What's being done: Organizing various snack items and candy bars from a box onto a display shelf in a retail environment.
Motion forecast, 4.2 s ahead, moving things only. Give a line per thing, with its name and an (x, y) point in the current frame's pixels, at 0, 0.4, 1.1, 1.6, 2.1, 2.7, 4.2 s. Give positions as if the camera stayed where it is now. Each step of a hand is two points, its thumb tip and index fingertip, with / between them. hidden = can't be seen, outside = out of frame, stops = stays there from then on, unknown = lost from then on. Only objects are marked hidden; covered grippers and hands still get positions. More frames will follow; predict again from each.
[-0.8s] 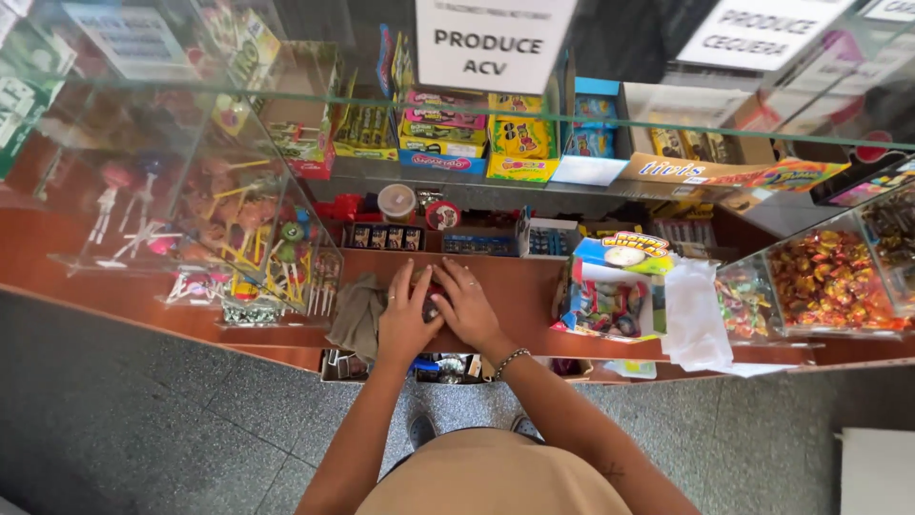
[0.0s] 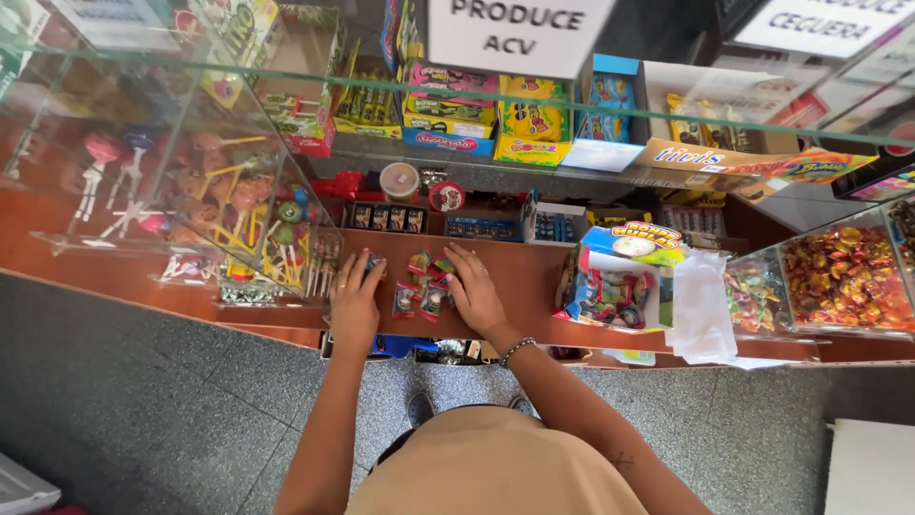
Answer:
second handful of wrapped candies: (602, 296) (602, 296) (609, 293) (623, 301) (626, 296) (657, 276) (487, 292)
left hand: (370, 292)/(383, 262) (367, 293)/(380, 257) (617, 318)/(628, 318) (605, 318)/(644, 292) (627, 312)/(645, 286) (668, 303)/(694, 259) (502, 320)/(493, 267)
right hand: (450, 274)/(443, 249) (450, 278)/(445, 252) (667, 344)/(688, 316) (647, 336)/(652, 333) (652, 332)/(652, 334) (667, 333)/(677, 320) (488, 297)/(499, 261)

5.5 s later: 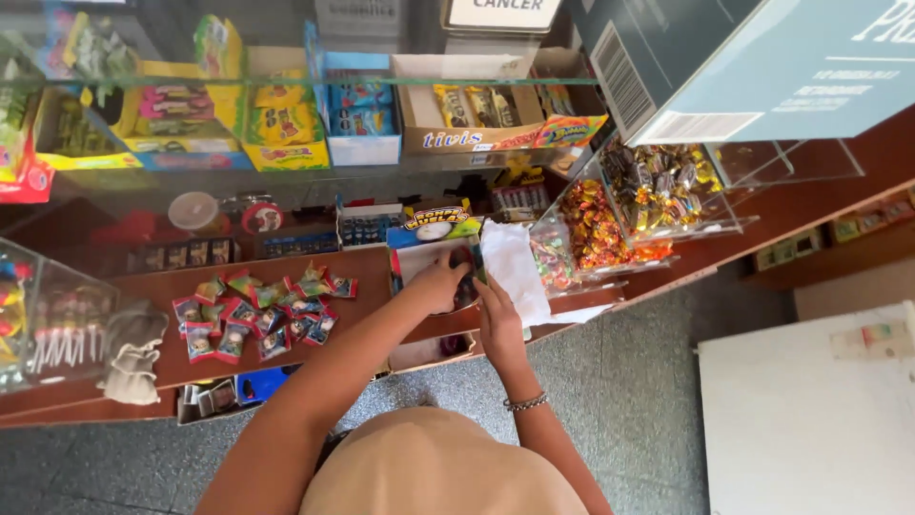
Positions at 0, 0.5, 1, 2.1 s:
third handful of wrapped candies: (463, 282) (466, 273) (458, 265) (358, 299)
left hand: (452, 307)/(468, 265) (460, 299)/(472, 267) (460, 281)/(467, 268) (373, 326)/(369, 291)

